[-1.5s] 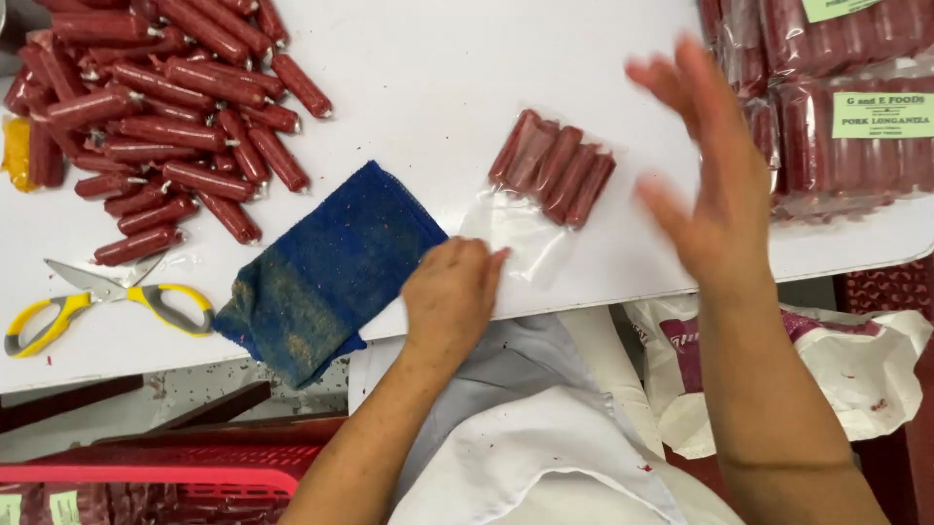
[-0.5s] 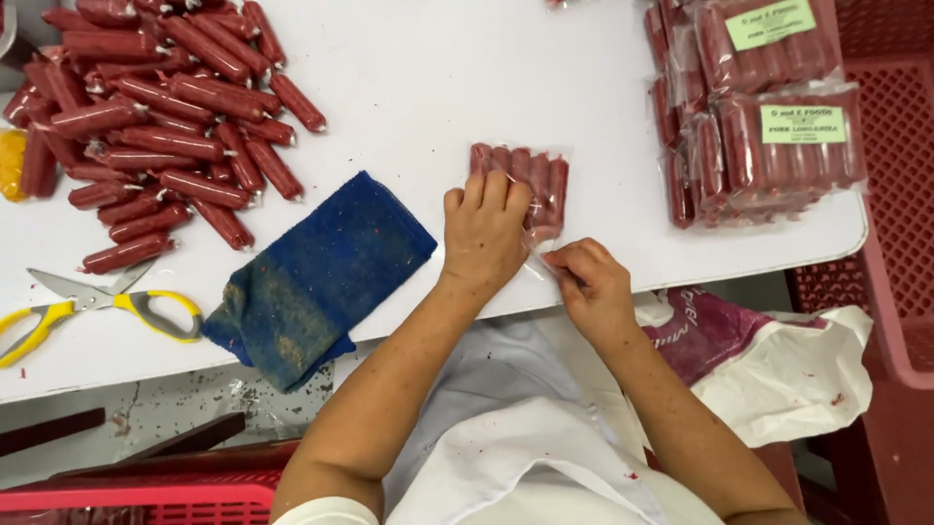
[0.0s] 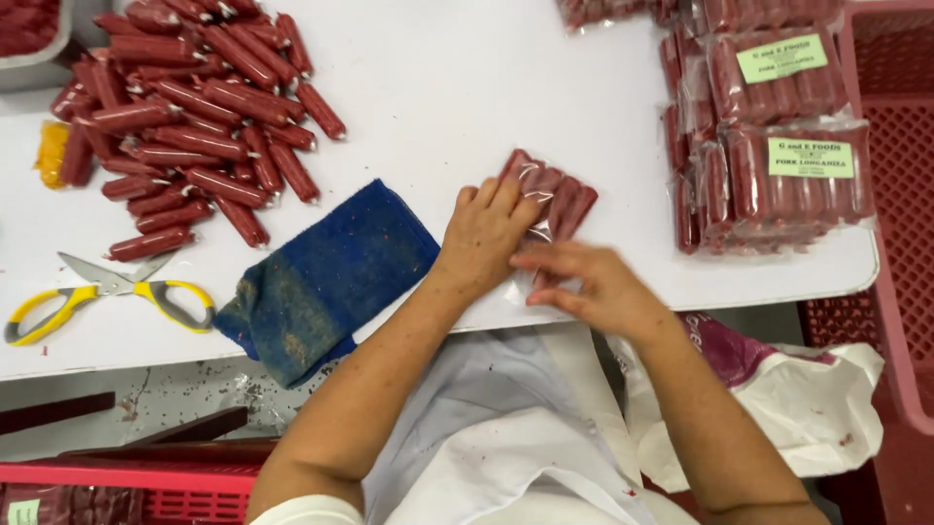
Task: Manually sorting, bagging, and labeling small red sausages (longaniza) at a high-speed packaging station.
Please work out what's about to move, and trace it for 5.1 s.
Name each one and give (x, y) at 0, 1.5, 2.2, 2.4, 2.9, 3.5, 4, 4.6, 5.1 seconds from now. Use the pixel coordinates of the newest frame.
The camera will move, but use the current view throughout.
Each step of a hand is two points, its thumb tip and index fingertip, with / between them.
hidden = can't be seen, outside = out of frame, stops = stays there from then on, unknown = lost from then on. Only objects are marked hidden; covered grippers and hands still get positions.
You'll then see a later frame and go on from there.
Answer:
clear bag of red sausages: (546, 207) (537, 232) (529, 231) (531, 232) (529, 231) (528, 231) (528, 229) (533, 245) (529, 276)
light green product label: hidden hidden (526, 232) (545, 218) (545, 214) (540, 214) (540, 214) (542, 234) hidden
right hand: (537, 272)/(523, 246) (538, 278)/(551, 163) (552, 293)/(561, 167) (551, 289)/(555, 172) (554, 280)/(545, 183) (555, 277)/(544, 183) (553, 277)/(543, 183) (508, 197)/(506, 192) (602, 271)/(614, 266)

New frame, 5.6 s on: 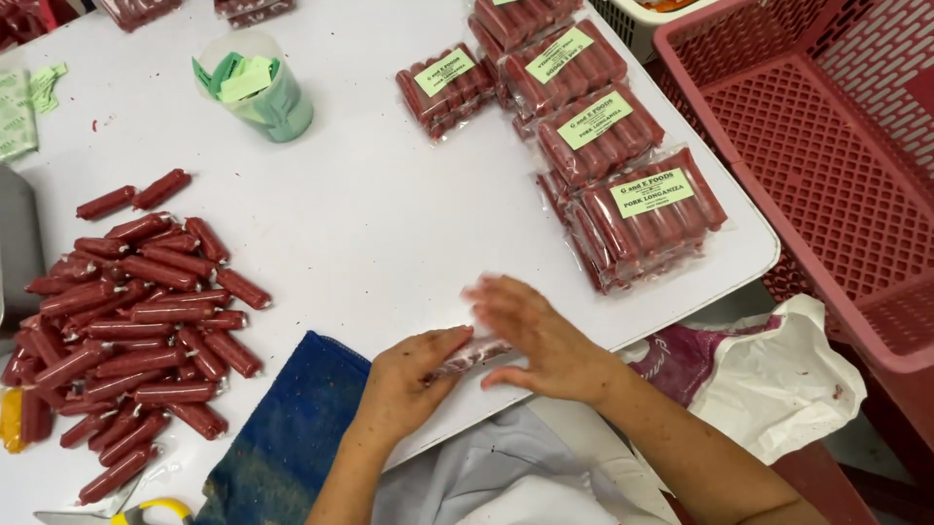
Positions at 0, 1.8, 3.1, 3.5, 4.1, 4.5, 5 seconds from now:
clear bag of red sausages: (470, 353) (438, 91) stops
green-printed pack of plastic bags: hidden hidden hidden hidden (551, 72) (440, 337) (421, 484)
left hand: (458, 371)/(468, 331) (429, 145)/(398, 122) (435, 141)/(409, 119) (427, 141)/(401, 114) (367, 83)/outside (324, 330)/(331, 318) outside
right hand: (484, 375)/(480, 281) outside unknown

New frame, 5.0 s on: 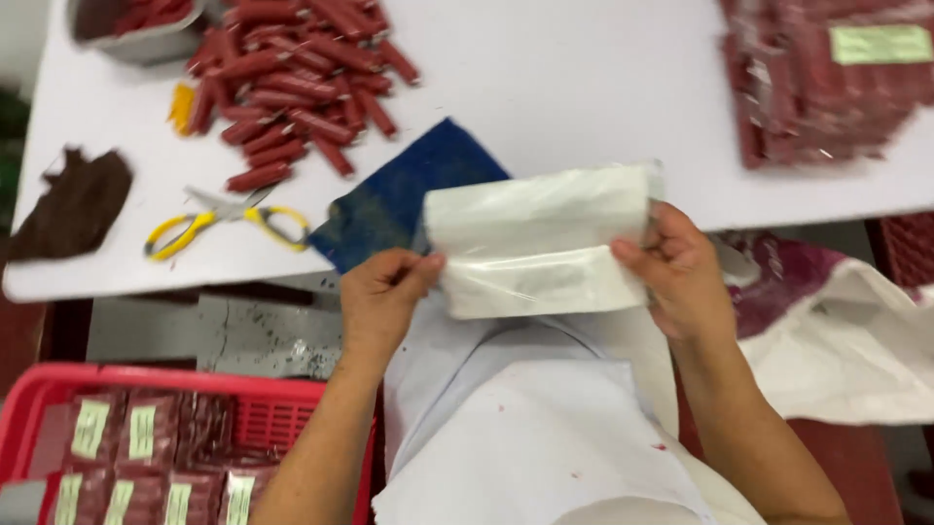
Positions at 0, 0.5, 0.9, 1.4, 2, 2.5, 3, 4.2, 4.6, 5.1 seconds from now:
green-printed pack of plastic bags: (543, 242) (390, 238) (60, 115) (128, 131) (120, 148) (126, 136) stops
clear plastic bag: hidden hidden hidden hidden hidden (286, 214) (590, 152) (616, 121) stops
pair of red sausages: hidden hidden hidden hidden hidden hidden hidden (521, 148) (512, 166) (512, 166)
left hand: (441, 260)/(428, 269) (323, 256)/(333, 224) (82, 83)/(32, 94) (127, 175)/(115, 170) (177, 165)/(159, 164) (315, 268)/(325, 275) (555, 154)/(544, 121) (542, 170)/(520, 123) (419, 65)/(429, 43) (416, 92)/(424, 49)
right hand: (614, 247)/(628, 204) (437, 185)/(417, 125) (412, 183)/(402, 172) (206, 136)/(184, 143) (130, 146)/(120, 140) (301, 266)/(248, 156) (611, 121)/(683, 46) (629, 190)/(593, 170) (635, 197)/(601, 185) (629, 200)/(601, 184)

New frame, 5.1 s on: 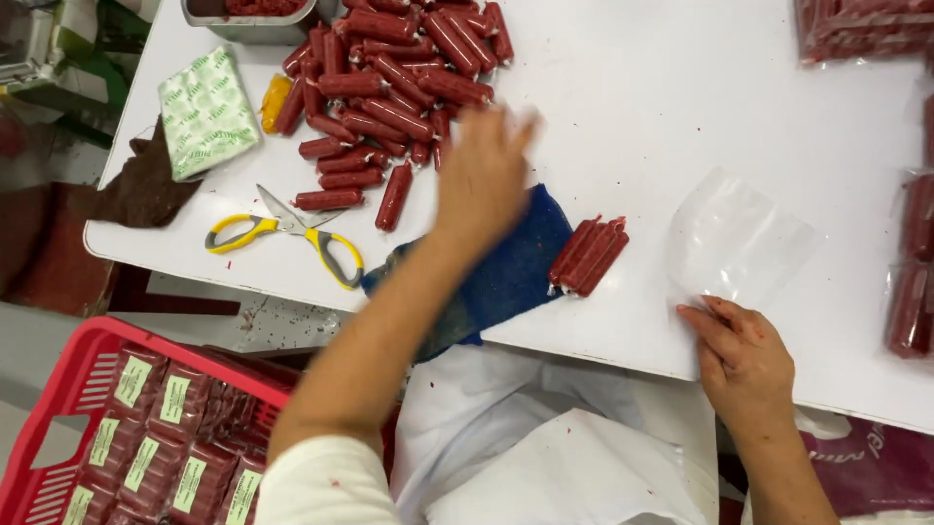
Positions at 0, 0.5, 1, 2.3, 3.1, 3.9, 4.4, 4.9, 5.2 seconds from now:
clear plastic bag: (737, 245) (748, 248) (764, 255) (803, 270) (699, 251) (673, 263) (654, 272) (660, 259) (673, 265)
pair of red sausages: (591, 258) (591, 258) (622, 261) (668, 321) (694, 266) (684, 285) stops
small red sausage: hidden (591, 224) (611, 239) (696, 278) (672, 234) (665, 229) stops
left hand: (506, 160)/(528, 116) (602, 253)/(613, 216) (601, 280)/(635, 249) (693, 351)/(690, 292) (621, 274)/(641, 247) (668, 313)/(668, 280) (401, 138)/(426, 123) (375, 94)/(390, 65) (429, 79)/(434, 79)
right hand: (715, 336)/(687, 310) (710, 334)/(685, 314) (712, 340)/(688, 298) (712, 339)/(700, 289) (655, 354)/(603, 332) (705, 259)/(710, 235) (714, 269)/(706, 244) (717, 258)/(725, 224) (718, 260)/(729, 226)

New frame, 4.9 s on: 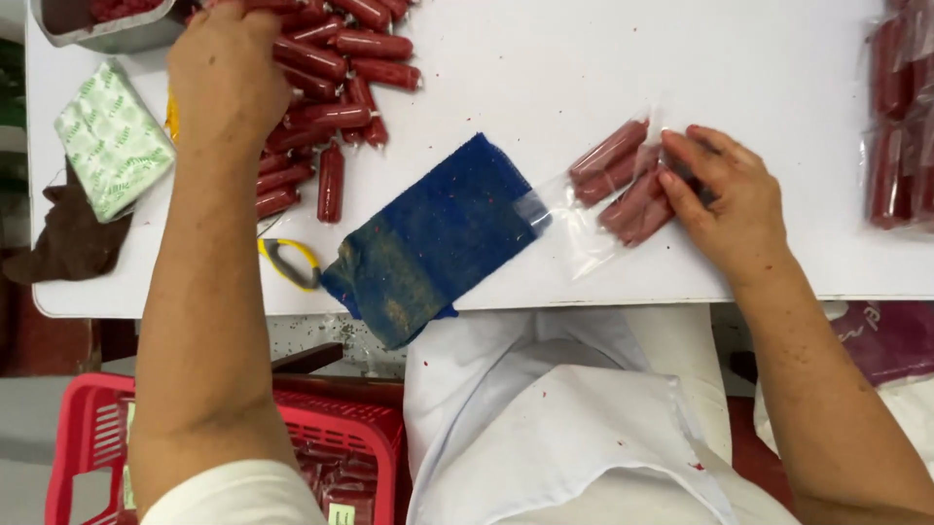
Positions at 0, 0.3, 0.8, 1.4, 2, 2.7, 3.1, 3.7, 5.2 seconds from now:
clear plastic bag: (606, 193) (620, 195) (609, 199) (660, 140) (671, 149) (640, 182) (638, 179) (632, 184) (626, 150)
pair of red sausages: (642, 207) (642, 207) (642, 207) (667, 165) (698, 159) (683, 167) (685, 167) (673, 177) (674, 111)
small red sausage: (609, 150) (609, 150) (609, 150) (629, 106) (633, 110) (609, 134) (607, 135) (596, 141) (589, 120)
small red sausage: hidden hidden (523, 268) (654, 142) (681, 139) (648, 161) (648, 159) (638, 166) (633, 113)
left hand: (265, 81)/(271, 44) (321, 49)/(329, 47) (496, 291)/(496, 255) (611, 200)/(633, 149) (555, 175)/(554, 167) (625, 263)/(622, 269) (610, 247)/(612, 248) (417, 315)/(407, 272) (566, 233)/(556, 245)
right hand: (667, 176)/(669, 137) (668, 178)/(673, 138) (663, 182)/(666, 135) (704, 139)/(697, 72) (606, 229)/(566, 170) (697, 260)/(709, 221) (685, 278)/(692, 242) (475, 288)/(464, 248) (614, 167)/(625, 154)

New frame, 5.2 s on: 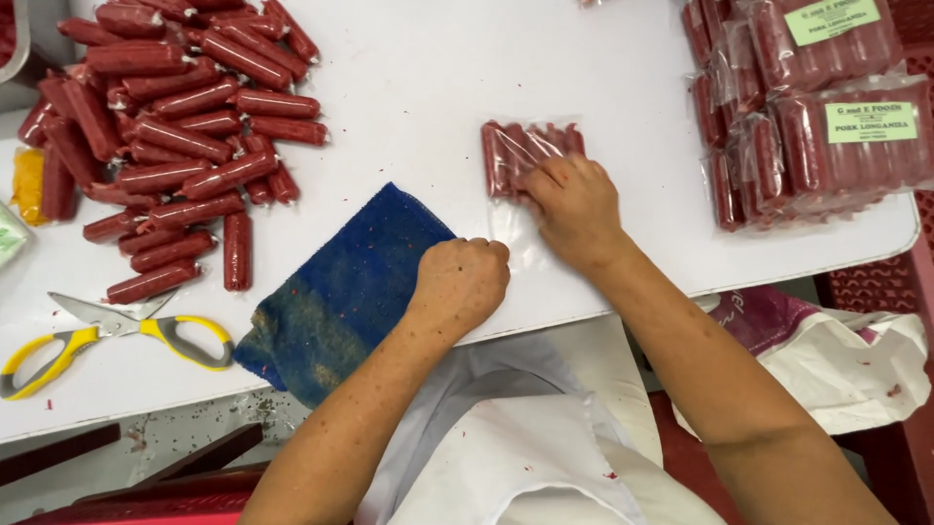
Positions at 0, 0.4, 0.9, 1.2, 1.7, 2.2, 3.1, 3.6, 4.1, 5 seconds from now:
clear plastic bag: (531, 182) (534, 175) (543, 179) (539, 194) stops
pair of red sausages: (565, 146) (567, 158) (575, 162) (572, 199) (545, 233) (558, 228) stops
small red sausage: (495, 159) (494, 152) (503, 137) (522, 151) (539, 156) (551, 156) stops
small red sausage: (531, 150) (535, 154) (546, 143) (547, 180) (542, 198) (556, 197) stops
left hand: (491, 261)/(484, 273) (518, 231)/(524, 205) (556, 202)/(552, 179) (501, 213)/(515, 198) (532, 198)/(453, 140) (491, 276)/(491, 241) (324, 326)/(318, 294) (335, 322)/(315, 273) (307, 318)/(275, 304) (485, 206)/(481, 207)
right hand: (523, 198)/(530, 186) (585, 241)/(579, 225) (568, 251)/(569, 243) (570, 188)/(545, 165) (567, 182)/(560, 141) (753, 326)/(677, 186) outside unknown

